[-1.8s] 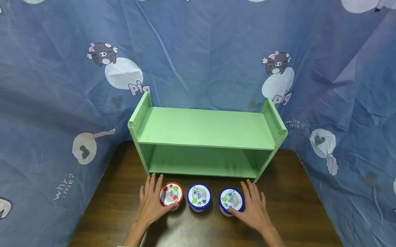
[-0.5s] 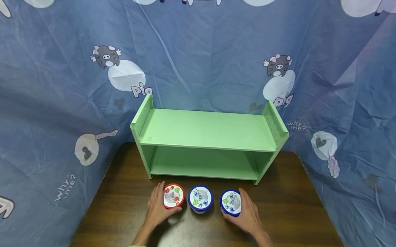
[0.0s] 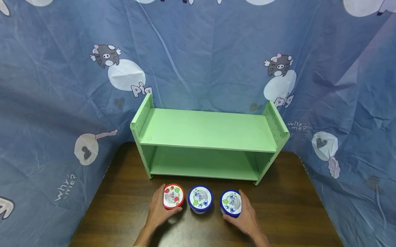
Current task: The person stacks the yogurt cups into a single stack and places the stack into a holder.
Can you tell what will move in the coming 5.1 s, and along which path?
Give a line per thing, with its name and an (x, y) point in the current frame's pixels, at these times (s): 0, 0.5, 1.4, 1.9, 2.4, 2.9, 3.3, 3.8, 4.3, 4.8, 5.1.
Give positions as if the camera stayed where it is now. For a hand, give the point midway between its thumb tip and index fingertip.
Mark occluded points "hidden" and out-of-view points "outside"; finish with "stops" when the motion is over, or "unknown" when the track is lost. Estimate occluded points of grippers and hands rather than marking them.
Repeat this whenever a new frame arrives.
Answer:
blue-lidded yogurt cup: (231, 204) (232, 204) (233, 196) (230, 191) (222, 185) (211, 186) (205, 187) (202, 189) stops
right hand: (228, 198) (228, 199) (230, 191) (228, 186) (219, 181) (208, 181) (204, 182) (201, 184) stops

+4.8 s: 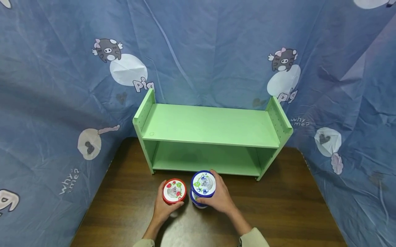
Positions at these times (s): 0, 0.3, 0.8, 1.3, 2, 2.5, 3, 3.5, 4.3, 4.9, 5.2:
red-lidded yogurt cup: (174, 192) (174, 192) (172, 186) (173, 180) (177, 172) (186, 169) (198, 171) (204, 174) stops
blue-lidded yogurt cup: (204, 186) (203, 186) (204, 186) (204, 185) (204, 185) (204, 186) (205, 188) (205, 192) stops
left hand: (174, 187) (173, 187) (171, 182) (174, 177) (177, 169) (186, 165) (197, 167) (202, 170) (204, 170) (202, 170) (200, 170)

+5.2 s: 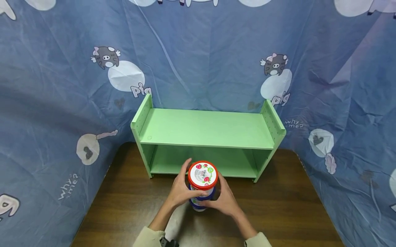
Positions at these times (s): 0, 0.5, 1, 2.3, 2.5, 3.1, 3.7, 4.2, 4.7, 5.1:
left hand: (197, 172) (195, 178) (193, 183) (194, 191) (194, 192) (195, 193) stops
right hand: (206, 181) (217, 178) (230, 171) (264, 157) (267, 155) (268, 148) (268, 143) stops

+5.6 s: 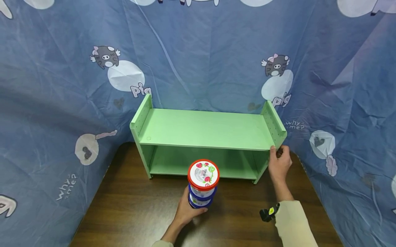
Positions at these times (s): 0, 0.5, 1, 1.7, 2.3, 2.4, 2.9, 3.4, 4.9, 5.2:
red-lidded yogurt cup: (203, 178) (205, 174) (207, 165) (211, 155) (209, 143) (209, 141) (210, 126) (212, 109) (216, 85) (216, 87)
blue-lidded yogurt cup: (202, 194) (203, 191) (205, 185) (208, 178) (207, 169) (207, 167) (208, 152) (210, 137) (213, 113) (214, 113)
blue-lidded yogurt cup: (200, 207) (202, 203) (203, 198) (206, 192) (205, 185) (205, 183) (206, 171) (208, 157) (211, 133) (212, 133)
left hand: (199, 192) (200, 189) (202, 183) (205, 178) (204, 171) (204, 170) (205, 158) (206, 144) (210, 122) (210, 122)

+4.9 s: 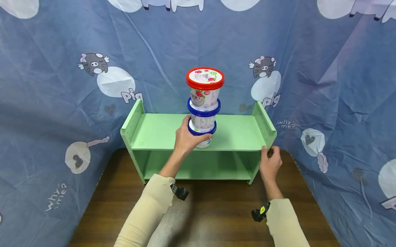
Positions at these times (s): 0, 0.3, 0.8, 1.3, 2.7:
left hand: (201, 125) (201, 125) (201, 124) (196, 124) (186, 149)

